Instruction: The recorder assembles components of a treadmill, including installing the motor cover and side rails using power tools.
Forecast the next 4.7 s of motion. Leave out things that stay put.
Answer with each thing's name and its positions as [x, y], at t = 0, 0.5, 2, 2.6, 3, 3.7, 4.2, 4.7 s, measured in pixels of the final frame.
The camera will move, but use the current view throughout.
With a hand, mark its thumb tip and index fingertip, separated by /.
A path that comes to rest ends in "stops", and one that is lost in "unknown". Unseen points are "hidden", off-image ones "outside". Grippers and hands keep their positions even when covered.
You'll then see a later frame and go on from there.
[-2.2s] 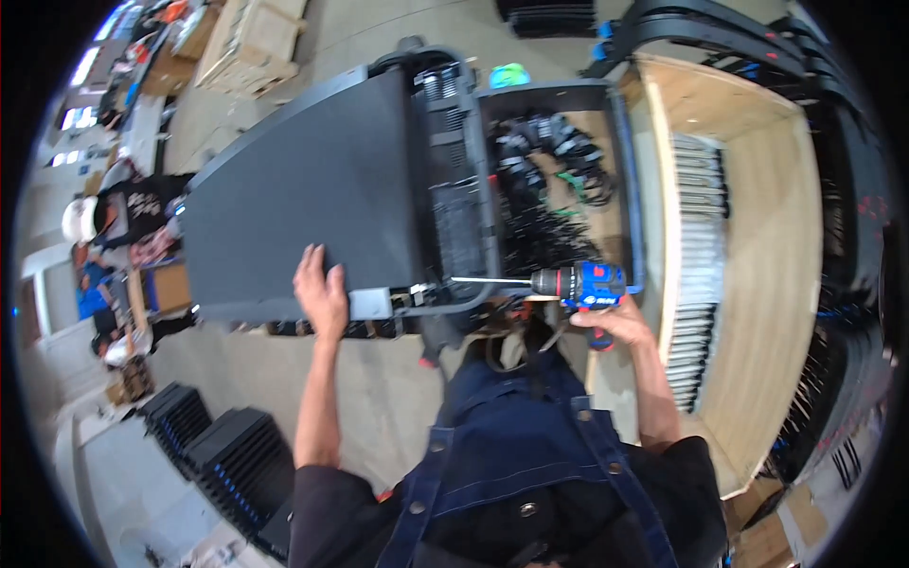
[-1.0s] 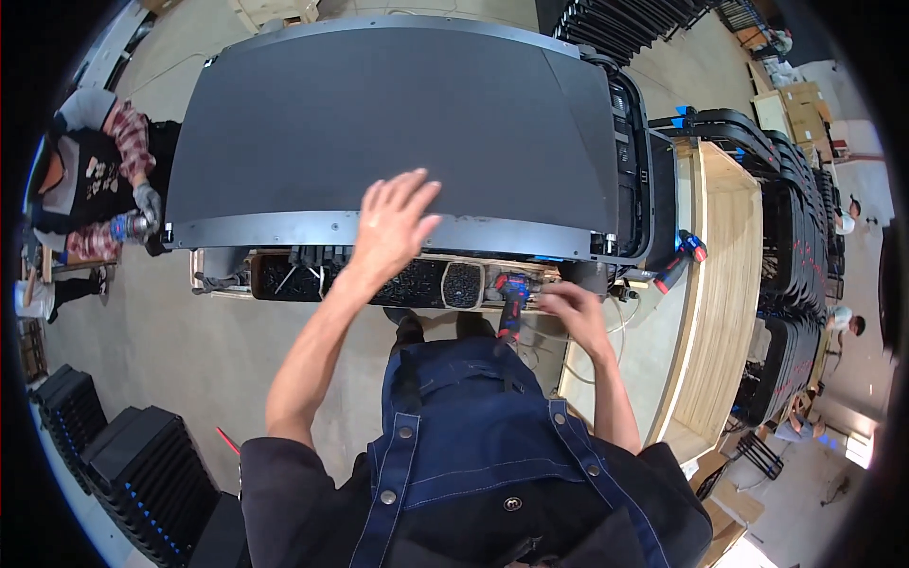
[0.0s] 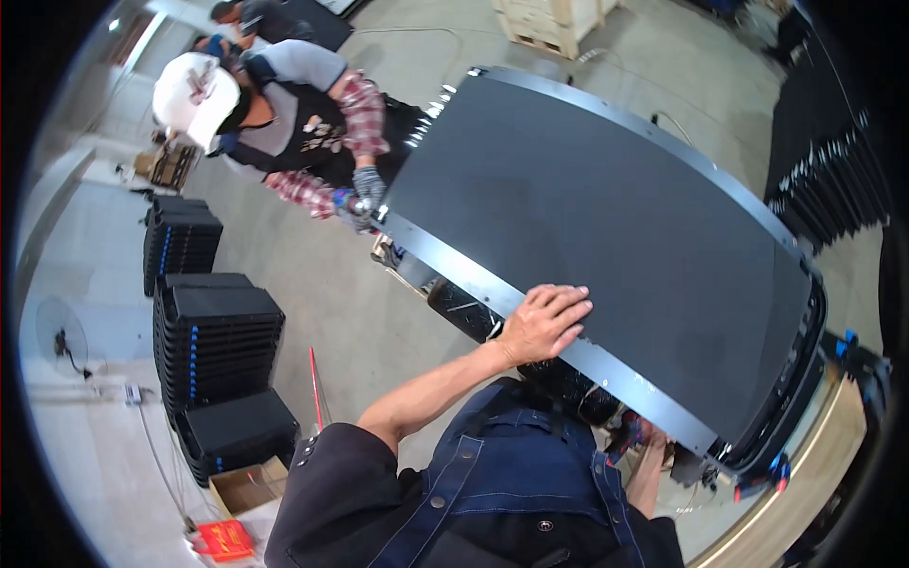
blue and red cordless drill: [625, 435] [625, 435] [625, 435] [625, 435] [625, 435] [627, 431] [632, 485] [635, 478]
treadmill base with motor cover: [596, 241] [604, 219] [694, 246] [663, 288] [637, 281] [672, 313] stops
left hand: [579, 328]/[588, 304] [489, 315]/[503, 270] [619, 39]/[576, 19] [609, 153]/[611, 133] [546, 230]/[549, 201] [584, 419]/[586, 413] [574, 408]/[574, 409] [582, 405]/[583, 404]
right hand: [659, 407]/[651, 397] [641, 366]/[636, 356] [657, 352]/[654, 334] [614, 408]/[606, 404] [632, 403]/[658, 395] [603, 437]/[636, 441] [626, 513]/[640, 478] [621, 495]/[632, 477]

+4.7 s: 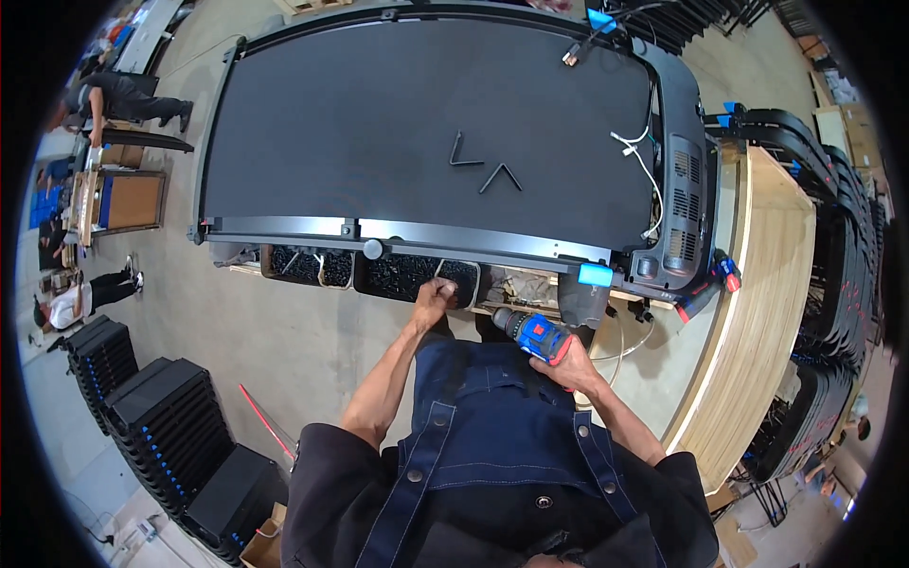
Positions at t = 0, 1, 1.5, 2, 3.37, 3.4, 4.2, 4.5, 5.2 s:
blue and red cordless drill: [540, 338] [553, 327] [612, 320] [634, 330] [628, 291] [628, 290] [616, 268] [606, 271] [637, 264]
black L-shaped bracket: [501, 173] [501, 173] [519, 165] [520, 212] hidden hidden hidden hidden hidden
left hand: [454, 286]/[455, 286] [464, 257]/[472, 275] [510, 183]/[511, 174] [518, 202]/[509, 194] [554, 234]/[558, 224] stops
right hand: [532, 362]/[537, 339] [537, 352]/[540, 321] [581, 343]/[588, 316] [602, 345]/[615, 318] [627, 329]/[635, 310] [627, 326]/[634, 307] [625, 302]/[627, 276] [622, 297]/[622, 272] [640, 309]/[642, 286]

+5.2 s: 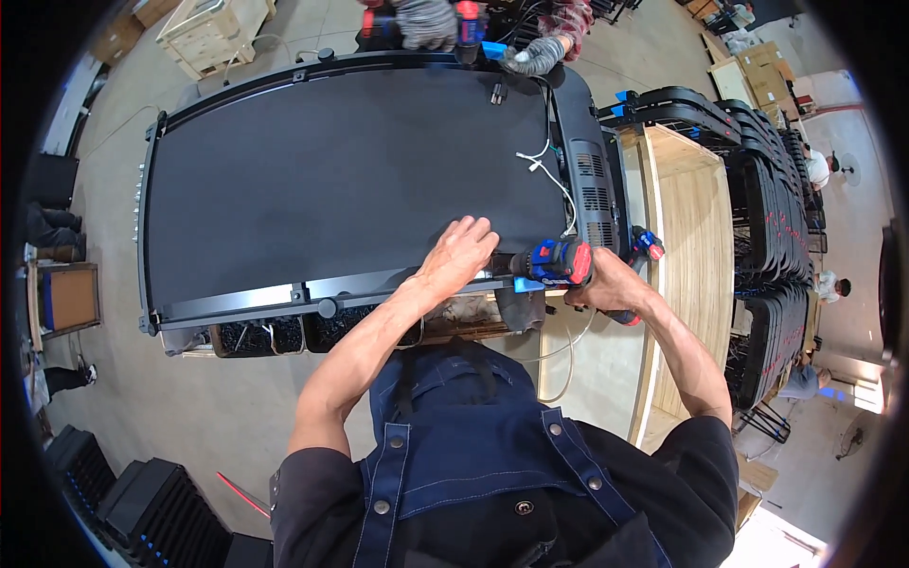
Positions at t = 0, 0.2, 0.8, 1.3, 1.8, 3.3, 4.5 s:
blue and red cordless drill: [560, 263] [576, 266] [579, 304] [578, 317] [577, 323] [545, 279] [534, 267]
left hand: [483, 257]/[485, 248] [471, 266]/[480, 251] [474, 291]/[482, 282] [470, 311]/[476, 303] [481, 315]/[480, 309] [482, 255]/[482, 251] [413, 325]/[409, 317]
right hand: [573, 300]/[570, 280] [585, 305]/[581, 284] [572, 347]/[561, 309] [572, 361]/[559, 322] [572, 362]/[564, 334] [555, 305]/[560, 289] [565, 280]/[546, 259]

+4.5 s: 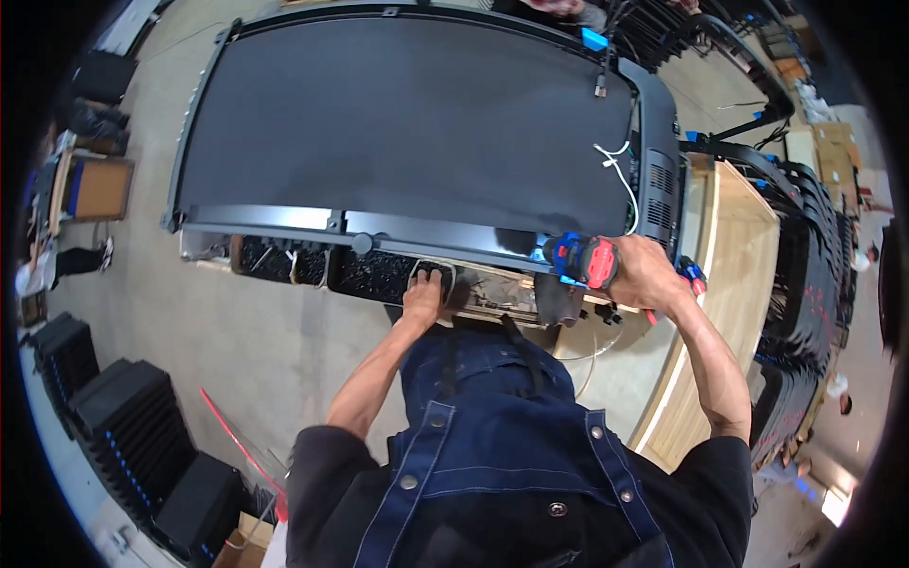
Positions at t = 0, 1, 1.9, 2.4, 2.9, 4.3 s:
blue and red cordless drill: [585, 261] [576, 322] [611, 316] [602, 267] [604, 283] [499, 305]
left hand: [441, 290]/[439, 280] [474, 300]/[486, 298] [524, 286]/[539, 286] [548, 269]/[565, 280] [606, 287]/[592, 249] [371, 256]/[379, 240]
right hand: [613, 283]/[599, 257] [558, 359]/[554, 330] [589, 354]/[587, 325] [614, 299]/[617, 280] [619, 298]/[609, 278] [487, 327]/[514, 308]

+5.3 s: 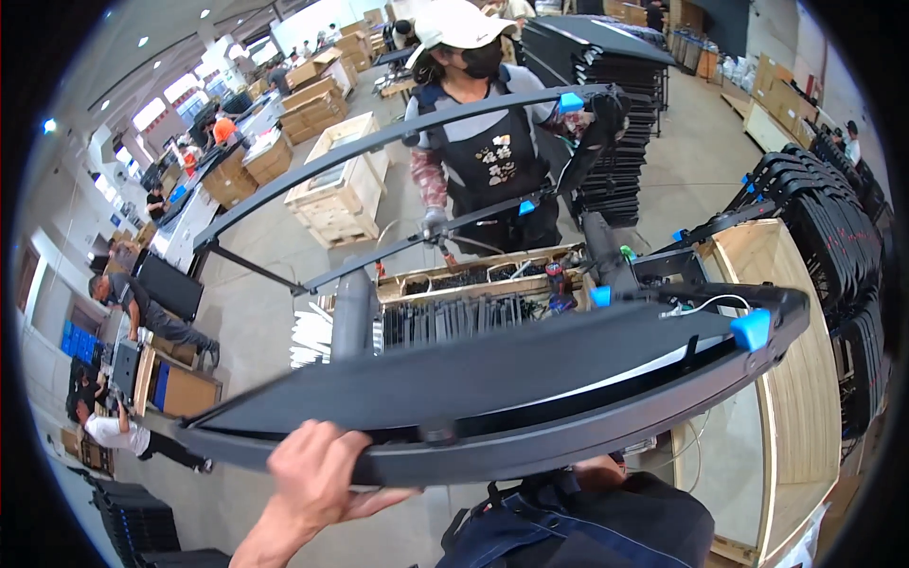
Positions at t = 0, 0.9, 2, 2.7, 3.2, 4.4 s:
treadmill base with motor cover: [497, 398] [270, 467] [183, 421] [149, 399] [142, 395] hidden
left hand: [406, 480]/[359, 446] [151, 548]/[116, 516] [168, 448]/[168, 446] [162, 448]/[163, 444] [156, 438]/[159, 435] [285, 479]/[289, 480]
right hand: [529, 358]/[502, 350] [324, 440]/[308, 455] [190, 363]/[188, 376] [165, 357]/[168, 368] [202, 387]/[208, 390] [310, 561]/[307, 563]

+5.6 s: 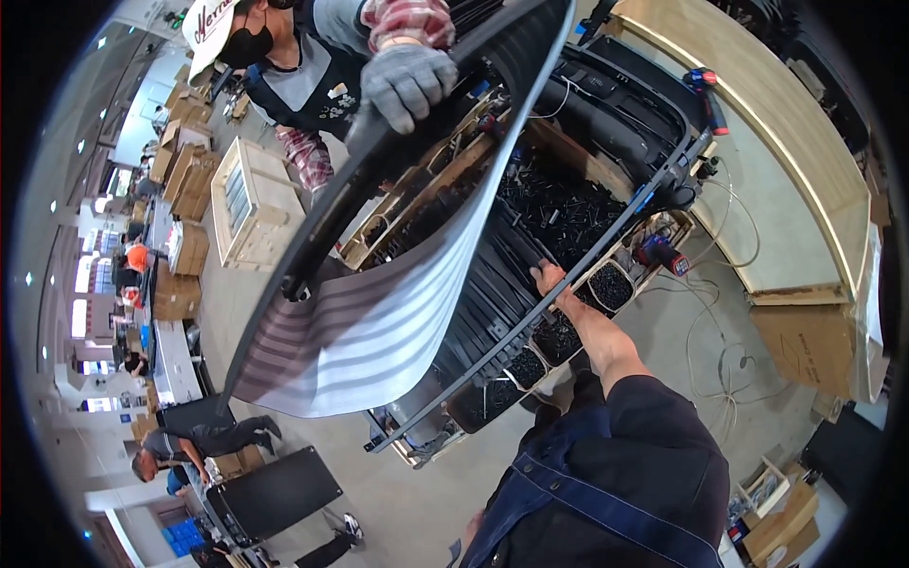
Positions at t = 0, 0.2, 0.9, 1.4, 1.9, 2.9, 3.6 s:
black metal crossbar: [523, 248] [522, 257] [514, 321] [437, 260] [482, 323] [496, 325] hidden
deck board with running belt: [398, 227] [398, 227] [405, 248] [420, 219] [428, 247] [419, 253] [437, 267]
left hand: [485, 506]/[476, 494] [487, 478]/[490, 473] [286, 313]/[324, 282] [315, 311]/[325, 304] [399, 343]/[406, 339] [406, 381]/[417, 364] [434, 394]/[449, 394]
right hand: [531, 272]/[542, 269] [552, 283]/[556, 280] [596, 381]/[587, 379] [459, 288]/[452, 264] [466, 294]/[464, 292] [628, 115]/[624, 128] [646, 154]/[650, 149]

